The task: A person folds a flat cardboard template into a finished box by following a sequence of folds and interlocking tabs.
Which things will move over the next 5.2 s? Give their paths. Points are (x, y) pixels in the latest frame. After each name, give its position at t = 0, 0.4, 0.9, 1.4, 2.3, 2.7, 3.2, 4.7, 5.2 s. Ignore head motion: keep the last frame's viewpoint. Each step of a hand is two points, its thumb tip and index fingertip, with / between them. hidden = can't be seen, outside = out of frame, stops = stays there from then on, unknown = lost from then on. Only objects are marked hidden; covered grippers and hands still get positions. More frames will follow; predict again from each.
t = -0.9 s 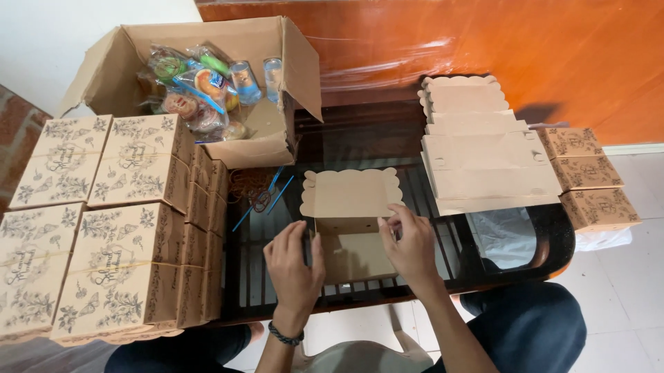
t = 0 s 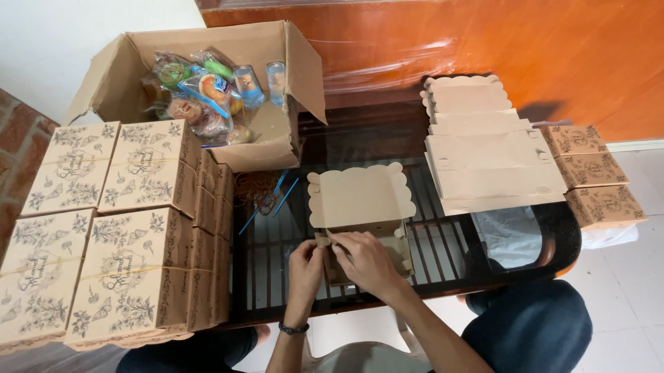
brown cardboard box with scalloped lid: (362, 226) (368, 228) (369, 228) (368, 227) (364, 227) (365, 227) (368, 230) (380, 235) (380, 235)
left hand: (320, 245)/(328, 245) (324, 251)/(333, 253) (328, 247)/(335, 255) (326, 243)/(333, 255) (323, 244)/(331, 254) (326, 244)/(333, 254) (331, 243)/(337, 253) (341, 247)/(345, 257) (343, 248)/(345, 259)
right hand: (335, 247)/(327, 237) (345, 255)/(335, 240) (343, 258)/(335, 240) (344, 256)/(336, 241) (338, 262)/(329, 242) (335, 264)/(332, 247) (335, 260)/(339, 230) (350, 245)/(345, 247) (350, 246)/(345, 254)

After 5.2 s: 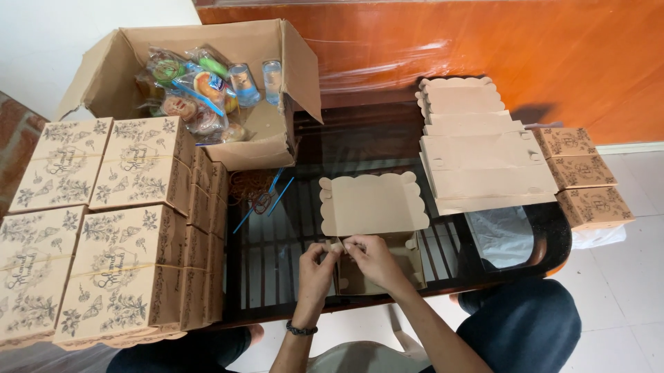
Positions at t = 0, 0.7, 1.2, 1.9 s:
brown cardboard box with scalloped lid: (375, 234) (371, 236) (363, 238) (359, 256)
left hand: (338, 247)/(340, 258) (333, 248)/(331, 242) (336, 249)/(334, 228) (316, 243)/(309, 223)
right hand: (345, 245)/(340, 253) (347, 249)/(345, 254) (378, 227)/(377, 224) (399, 219)/(397, 199)

